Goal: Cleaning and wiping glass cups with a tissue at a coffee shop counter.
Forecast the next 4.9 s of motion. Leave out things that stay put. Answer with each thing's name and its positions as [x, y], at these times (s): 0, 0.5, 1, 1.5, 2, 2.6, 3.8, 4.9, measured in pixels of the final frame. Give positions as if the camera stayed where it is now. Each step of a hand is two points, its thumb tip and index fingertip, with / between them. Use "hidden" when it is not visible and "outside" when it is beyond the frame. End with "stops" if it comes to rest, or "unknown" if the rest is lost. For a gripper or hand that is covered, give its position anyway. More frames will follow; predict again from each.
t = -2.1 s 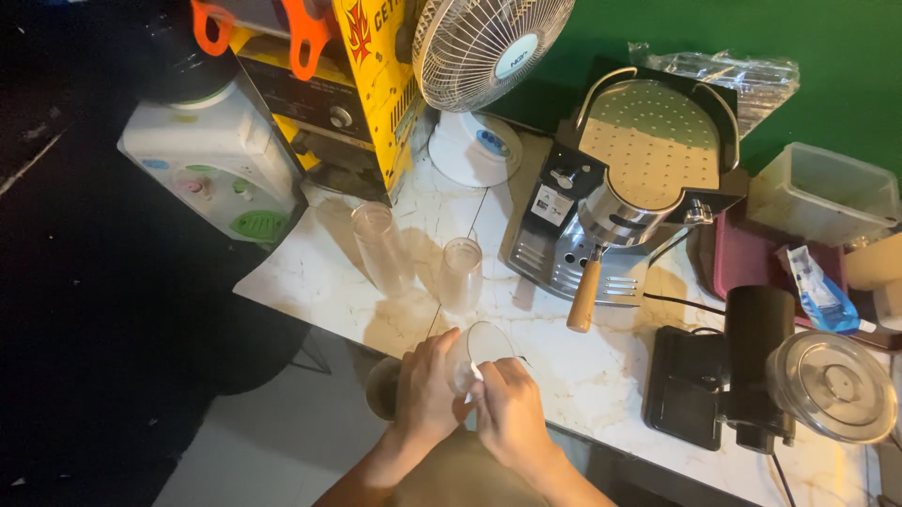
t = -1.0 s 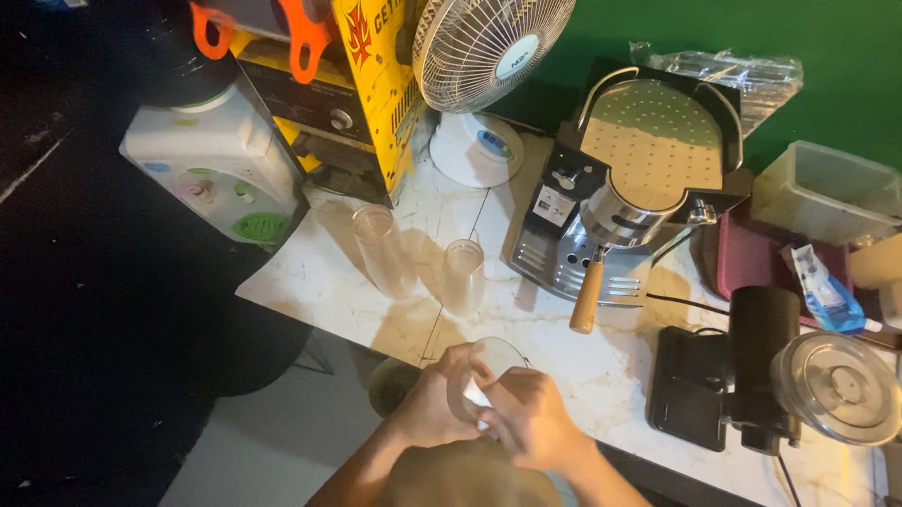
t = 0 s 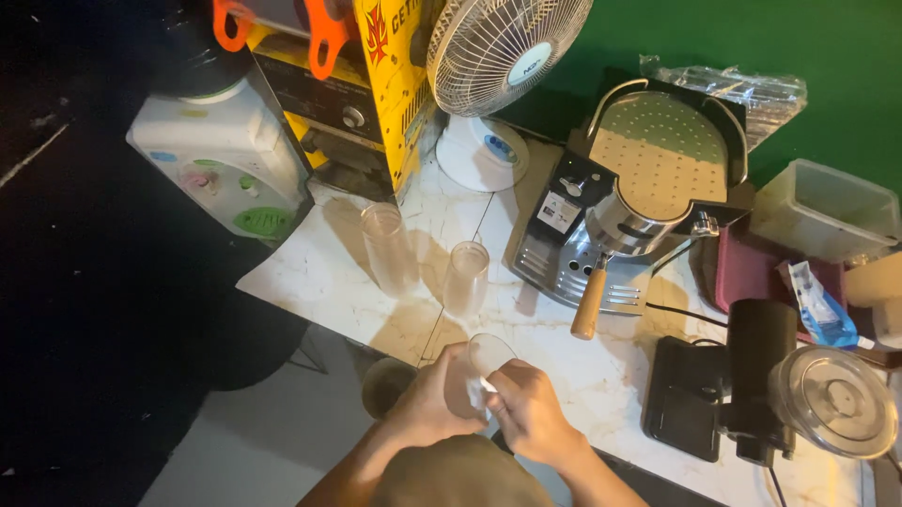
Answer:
clear plastic cup: [478, 372] [466, 391] [482, 364] [480, 359] [472, 371] [473, 384] [478, 376] [473, 384]
white tissue: [482, 389] [458, 416] [473, 370] [477, 368] [477, 383] [469, 397] [473, 377] [473, 398]
left hand: [478, 424]/[475, 354] [449, 457]/[479, 377] [490, 406]/[474, 334] [479, 398]/[462, 332] [472, 428]/[482, 348] [460, 452]/[487, 381] [474, 441]/[484, 357] [467, 438]/[477, 353]
right hand: [484, 399]/[492, 403] [459, 434]/[455, 405] [474, 383]/[478, 380] [479, 383]/[485, 392] [483, 390]/[471, 377] [470, 407]/[469, 405] [474, 392]/[479, 395] [471, 417]/[462, 381]

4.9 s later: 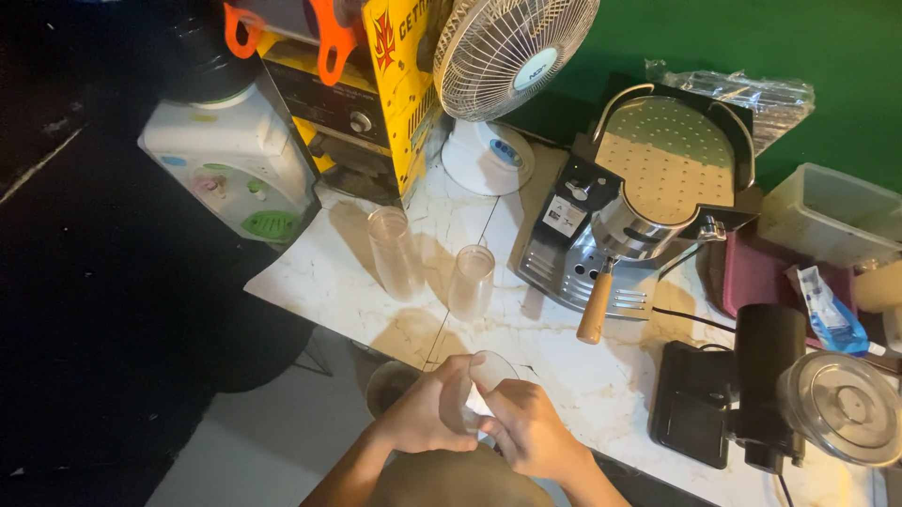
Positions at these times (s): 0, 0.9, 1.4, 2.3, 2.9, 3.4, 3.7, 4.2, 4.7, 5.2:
clear plastic cup: [478, 389] [475, 380] [480, 385] [484, 382] [484, 377] [474, 389] [470, 381] [468, 389] [465, 364] [459, 366]
white tissue: [478, 403] [471, 393] [469, 387] [468, 385] [476, 376] [475, 398] [476, 399] [467, 409] [458, 378] [455, 382]
left hand: [470, 444]/[483, 359] [476, 439]/[479, 364] [477, 447]/[483, 362] [483, 431]/[481, 352] [484, 427]/[476, 345] [461, 455]/[485, 369] [469, 435]/[468, 352] [469, 456]/[479, 368] [470, 405]/[458, 334] [458, 423]/[470, 347]
right hand: [476, 422]/[467, 385] [475, 411]/[469, 391] [471, 407]/[471, 397] [470, 404]/[474, 374] [474, 388]/[482, 394] [471, 409]/[480, 418] [482, 421]/[469, 404] [467, 424]/[457, 395] [472, 402]/[461, 386] [459, 398]/[446, 367]

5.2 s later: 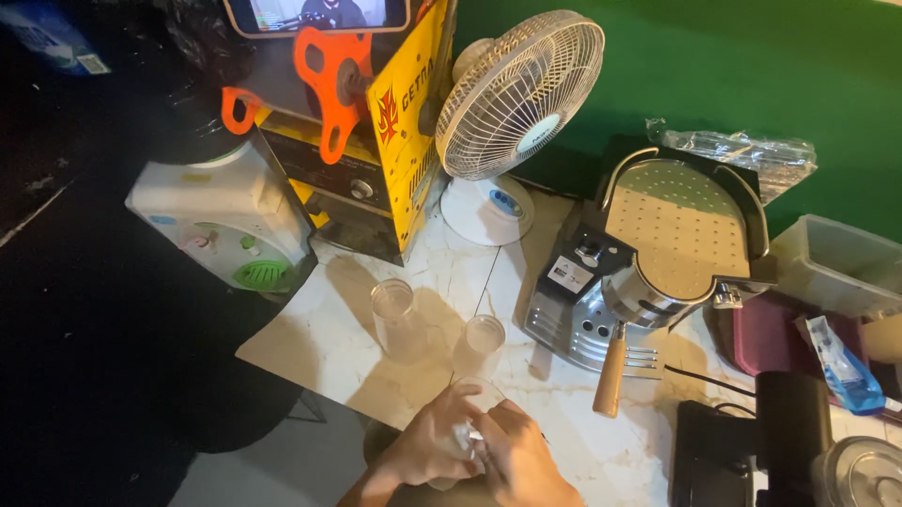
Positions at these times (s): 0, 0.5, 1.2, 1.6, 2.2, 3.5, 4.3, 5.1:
clear plastic cup: [471, 414] [470, 421] [471, 416] [480, 394] [475, 389] [484, 400] [475, 423] [468, 437]
white tissue: [469, 434] [474, 448] [480, 442] [470, 420] [468, 417] [473, 434] [482, 465] [475, 479]
left hand: [473, 476]/[481, 392] [454, 489]/[485, 406] [461, 478]/[484, 396] [486, 434]/[470, 363] [488, 433]/[470, 357] [499, 454]/[461, 362] [479, 485]/[478, 387] outside/[483, 406]
right hand: [474, 451]/[459, 418] [468, 453]/[480, 457] [483, 455]/[472, 443] [477, 438]/[470, 423] [475, 430]/[471, 418] [486, 444]/[476, 430] [477, 474]/[475, 455] [466, 471]/[466, 462]

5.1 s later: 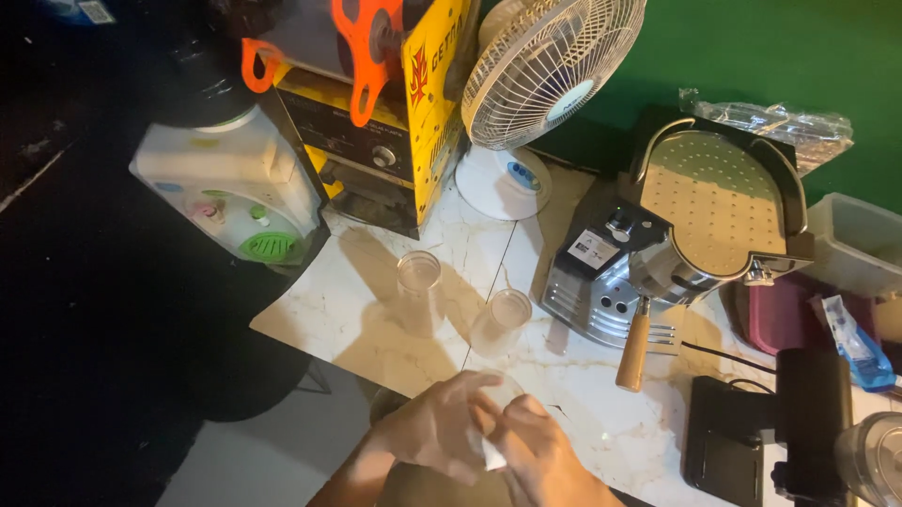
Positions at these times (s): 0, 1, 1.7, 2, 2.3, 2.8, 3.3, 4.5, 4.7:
clear plastic cup: [482, 413] [498, 385] [489, 376] [475, 399] [510, 369] [488, 406] [487, 414] [487, 426] [491, 421]
white tissue: [492, 455] [494, 403] [485, 402] [487, 431] [503, 403] [499, 429] [513, 434] [508, 499] [517, 473]
left hand: [464, 484]/[498, 383] [499, 427]/[485, 349] [493, 428]/[490, 344] [451, 457]/[496, 418] [507, 437]/[495, 335] [484, 468]/[510, 400] [473, 481]/[519, 409] [471, 442]/[480, 415] [486, 497]/[521, 413]
right hand: [484, 447]/[482, 438] [495, 418]/[494, 410] [485, 413]/[478, 385] [490, 439]/[472, 411] [506, 405]/[504, 393] [503, 433]/[501, 428] [519, 441]/[509, 436] [508, 482]/[508, 477] [526, 469]/[511, 456]

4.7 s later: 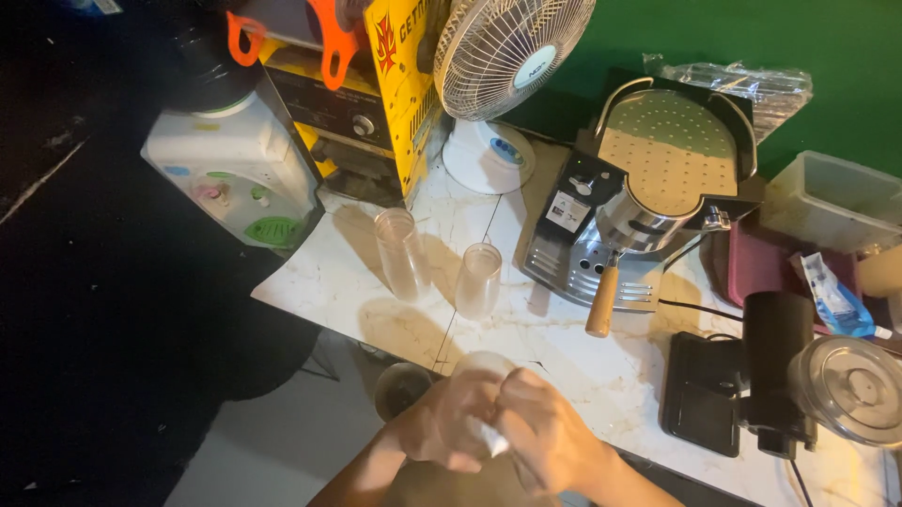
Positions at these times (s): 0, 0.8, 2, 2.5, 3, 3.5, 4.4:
clear plastic cup: [475, 397] [493, 373] [492, 366] [474, 386] [475, 372] [484, 344] [471, 338]
white tissue: [492, 439] [489, 410] [491, 406] [479, 436] [488, 416] [470, 381] [479, 364]
left hand: [468, 469]/[504, 389] [494, 435]/[491, 348] [500, 427]/[495, 337] [474, 441]/[492, 351] [464, 430]/[490, 345] [505, 389]/[468, 307] [495, 393]/[470, 308]
right hand: [500, 436]/[486, 424] [496, 419]/[486, 405] [492, 418]/[494, 405] [481, 432]/[482, 423] [490, 410]/[498, 412] [472, 389]/[487, 383] [476, 363]/[485, 367]

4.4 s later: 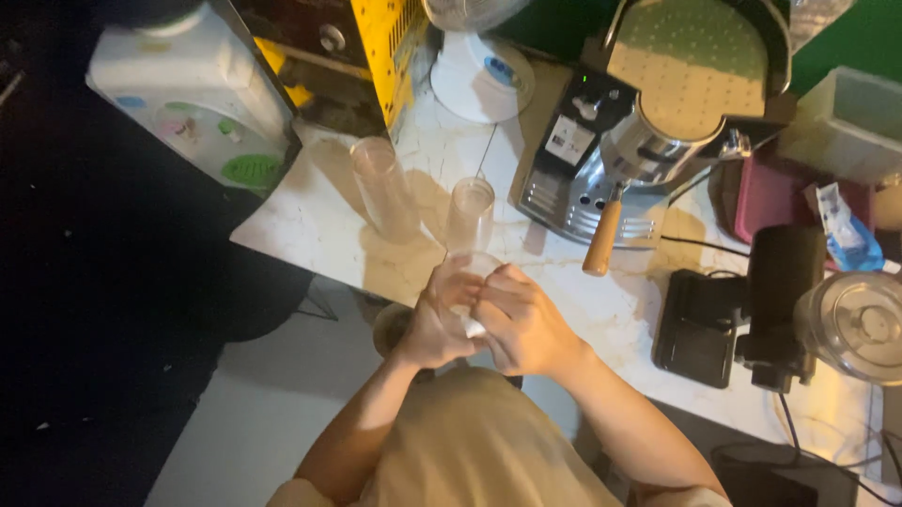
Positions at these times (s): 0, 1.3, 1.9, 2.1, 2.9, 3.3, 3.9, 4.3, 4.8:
clear plastic cup: [468, 292] [479, 293] [471, 304] [461, 321] [461, 304] [454, 316] [468, 308] [459, 319] [469, 304]
white tissue: [474, 327] [455, 332] [472, 345] [478, 360] [452, 342] [475, 355] [475, 334] [471, 356] [454, 332]
left hand: [493, 347]/[466, 260] [497, 344]/[464, 264] [478, 350]/[469, 271] [466, 380]/[476, 295] [472, 366]/[462, 280] [461, 376]/[463, 284] [476, 360]/[471, 276] [460, 369]/[466, 286] [476, 361]/[464, 279]
right hand: [469, 327]/[481, 328] [454, 342]/[470, 334] [472, 347]/[472, 339] [479, 361]/[480, 355] [461, 347]/[460, 342] [474, 353]/[471, 346] [471, 345]/[480, 336] [470, 362]/[475, 350] [456, 336]/[468, 344]

